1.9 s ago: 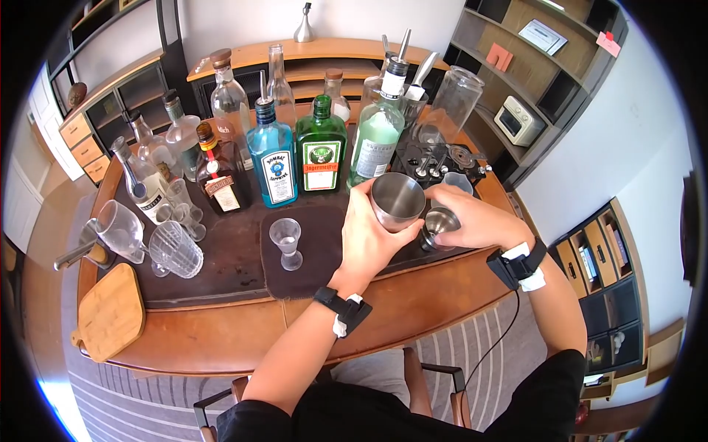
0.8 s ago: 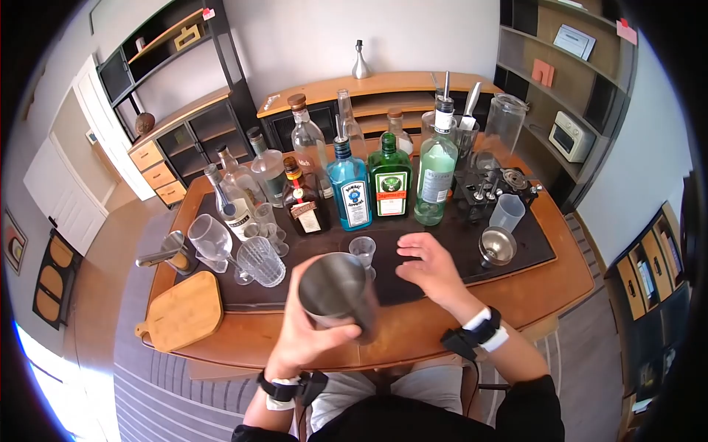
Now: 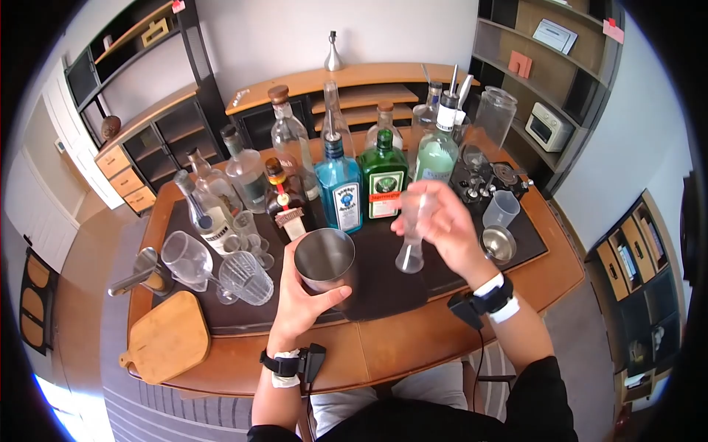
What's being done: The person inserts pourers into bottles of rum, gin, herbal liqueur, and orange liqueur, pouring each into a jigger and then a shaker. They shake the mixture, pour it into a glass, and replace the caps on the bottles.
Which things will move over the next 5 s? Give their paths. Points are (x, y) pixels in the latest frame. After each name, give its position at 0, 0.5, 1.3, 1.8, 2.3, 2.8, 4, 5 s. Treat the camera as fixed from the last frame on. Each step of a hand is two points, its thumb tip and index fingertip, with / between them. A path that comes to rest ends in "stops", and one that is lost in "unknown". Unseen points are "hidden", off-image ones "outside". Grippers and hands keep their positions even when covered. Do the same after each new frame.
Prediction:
steel cocktail shaker tin: (326, 265) (330, 269) (336, 269) (340, 277) (334, 279) (335, 281) (340, 291) (340, 278)
clear plastic jigger: (415, 232) (452, 186) (398, 222) (361, 248) (353, 250) (347, 250) (372, 242) (377, 221)
left hand: (351, 291)/(316, 237) (354, 297)/(319, 241) (358, 297)/(324, 241) (360, 314)/(334, 243) (356, 312)/(328, 244) (356, 313)/(329, 246) (359, 327)/(343, 253) (358, 311)/(331, 244)
right hand: (419, 222)/(412, 188) (487, 162)/(441, 123) (430, 221)/(391, 168) (374, 267)/(363, 223) (371, 264)/(355, 228) (368, 263)/(348, 228) (364, 282)/(344, 273) (379, 245)/(376, 183)

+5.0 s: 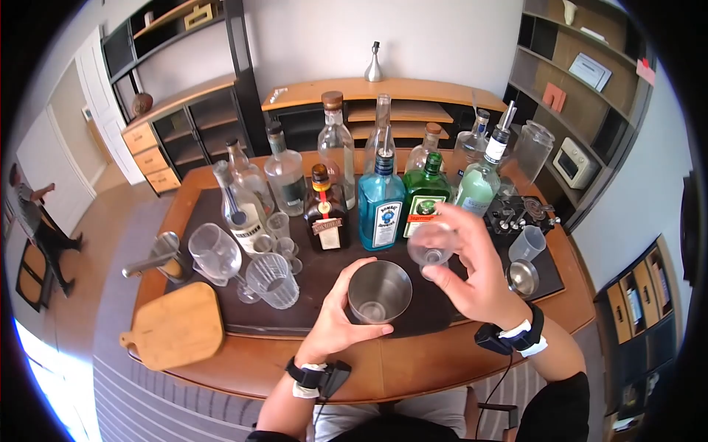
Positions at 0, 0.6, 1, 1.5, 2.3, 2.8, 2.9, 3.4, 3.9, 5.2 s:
steel cocktail shaker tin: (378, 295) (375, 291) (374, 290) (376, 292) (374, 291) (382, 294) (382, 294) (372, 299) (368, 307) (375, 300)
steel shaker lid: (522, 277) (522, 277) (522, 277) (524, 281) (529, 279) (516, 255) (490, 251) (398, 280) (371, 292) (367, 280)
clear plastic jigger: (433, 248) (407, 260) stops
left hand: (391, 330)/(373, 261) (391, 323)/(367, 256) (391, 322)/(366, 256) (392, 321)/(367, 259) (392, 323)/(366, 261) (397, 328)/(374, 260) (397, 328)/(374, 261) (398, 328)/(376, 260) (397, 326)/(375, 262) (400, 318)/(369, 257)
right hand: (428, 270)/(436, 210) (403, 269)/(405, 238) (447, 297)/(453, 263) (510, 295)/(543, 263) (543, 279)/(536, 263) (547, 235)/(491, 241) (526, 227)/(467, 242) (409, 302)/(396, 262) (399, 298)/(360, 280) (363, 253)/(371, 252)

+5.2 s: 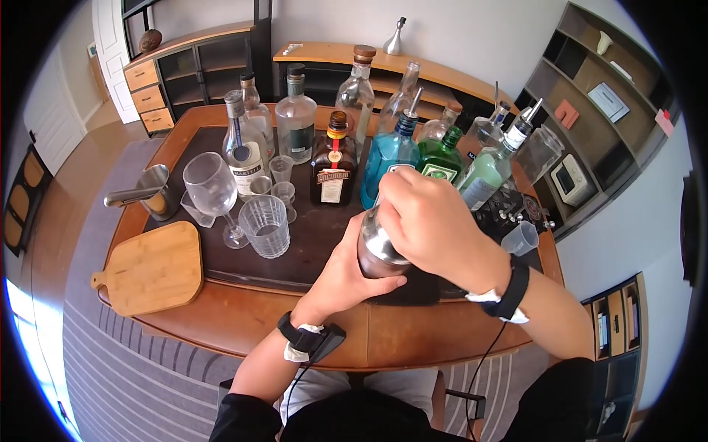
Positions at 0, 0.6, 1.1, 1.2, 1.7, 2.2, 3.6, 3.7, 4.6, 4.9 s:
steel cocktail shaker tin: (379, 259) (390, 261) (437, 298) (443, 296) (452, 310) (476, 339) (499, 341) (511, 363) (508, 357) (489, 349)
steel shaker lid: (384, 232) (408, 219) (471, 253) (473, 246) (494, 270) (513, 297) (538, 344) (575, 400) (572, 398) (562, 369)
left hand: (404, 281)/(380, 213) (410, 286)/(379, 220) (457, 315)/(423, 244) (463, 314)/(426, 244) (466, 319)/(434, 249) (481, 348)/(503, 276) (504, 358)/(532, 332) (532, 410)/(573, 379) (524, 393)/(562, 380) (523, 375)/(559, 373)
right hand: (385, 203)/(393, 203) (386, 228)/(387, 204) (460, 258)/(450, 231) (461, 250)/(454, 232) (485, 297)/(509, 206) (476, 330)/(540, 256) (481, 380)/(588, 330) (515, 415)/(619, 353) (498, 392)/(611, 349) (489, 376)/(563, 309)

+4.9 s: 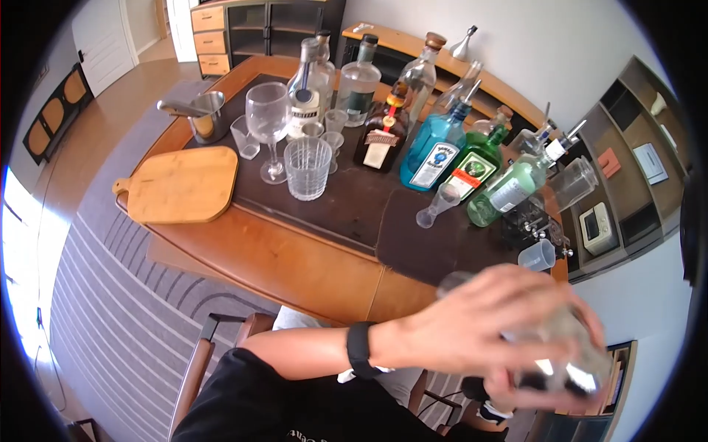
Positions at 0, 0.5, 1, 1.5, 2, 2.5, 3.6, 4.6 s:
steel cocktail shaker tin: (498, 320) (512, 313) (518, 300) (524, 330) (544, 311) (521, 321) (528, 317) (546, 327)
steel shaker lid: (564, 359) (569, 390) (568, 377) (558, 366) (590, 358) (585, 387) (572, 362) (586, 401)
left hand: (525, 357)/(566, 351) (531, 379)/(571, 368) (527, 351)/(565, 320) (494, 375)/(554, 308) (498, 375)/(556, 306) (540, 394)/(593, 359) (531, 352)/(579, 310) (555, 398)/(614, 362)
right hand: (491, 353)/(573, 302) (501, 353)/(604, 327) (491, 369)/(585, 288) (491, 387)/(607, 369) (537, 373)/(639, 358) (525, 378)/(632, 338) (513, 365)/(617, 321) (540, 376)/(633, 323)

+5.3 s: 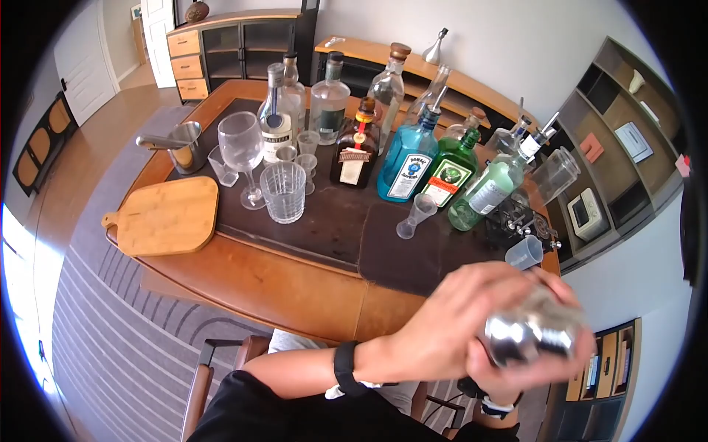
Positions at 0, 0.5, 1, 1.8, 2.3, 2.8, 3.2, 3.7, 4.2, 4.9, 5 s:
steel cocktail shaker tin: (492, 315) (500, 326) (515, 330) (518, 338) (490, 329) (506, 326) (520, 316) (530, 329) (509, 333) (498, 334) (511, 329)
steel shaker lid: (533, 329) (564, 373) (580, 388) (578, 403) (560, 347) (556, 398) (566, 350) (579, 387) (560, 361) (563, 363) (573, 398)
left hand: (500, 343)/(526, 281) (523, 369)/(566, 326) (543, 381)/(596, 333) (551, 400)/(599, 358) (516, 361)/(555, 298) (524, 393)/(568, 362) (508, 352)/(554, 281) (498, 364)/(555, 316) (499, 368)/(554, 329) (530, 401)/(572, 359) (567, 401)/(597, 376)
right hand: (469, 347)/(591, 318) (513, 393)/(594, 299) (533, 391)/(614, 319) (534, 357)/(617, 327) (495, 367)/(611, 307) (585, 367)/(567, 315) (496, 359)/(618, 334) (515, 398)/(596, 317) (507, 379)/(610, 337) (533, 392)/(604, 304) (535, 391)/(605, 315)

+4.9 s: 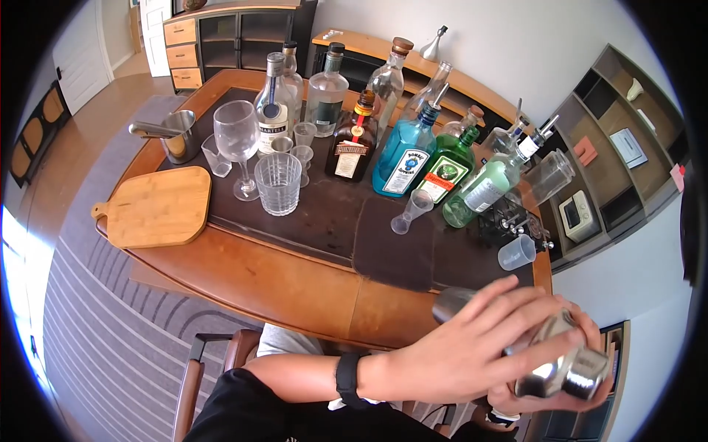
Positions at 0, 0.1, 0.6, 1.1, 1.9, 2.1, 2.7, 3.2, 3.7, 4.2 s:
steel cocktail shaker tin: (498, 331) (511, 326) (531, 314) (513, 309) (512, 312) (506, 316) (504, 317) (492, 314) (476, 316) (507, 320)
steel shaker lid: (562, 360) (572, 394) (574, 387) (571, 349) (568, 373) (562, 359) (566, 378) (536, 313) (524, 332) (561, 371)
left hand: (529, 397)/(571, 356) (566, 397)/(597, 373) (553, 386)/(596, 355) (543, 353)/(581, 311) (542, 374)/(585, 332) (533, 365)/(571, 331) (541, 376)/(587, 332) (521, 340)/(541, 290) (503, 344)/(535, 304) (535, 377)/(574, 344)
right hand: (534, 389)/(601, 304) (535, 388)/(601, 315) (529, 393)/(591, 341) (509, 334)/(600, 292) (528, 357)/(589, 308) (544, 361)/(575, 301) (499, 346)/(587, 290) (502, 357)/(564, 303) (465, 350)/(585, 322) (495, 381)/(599, 348)

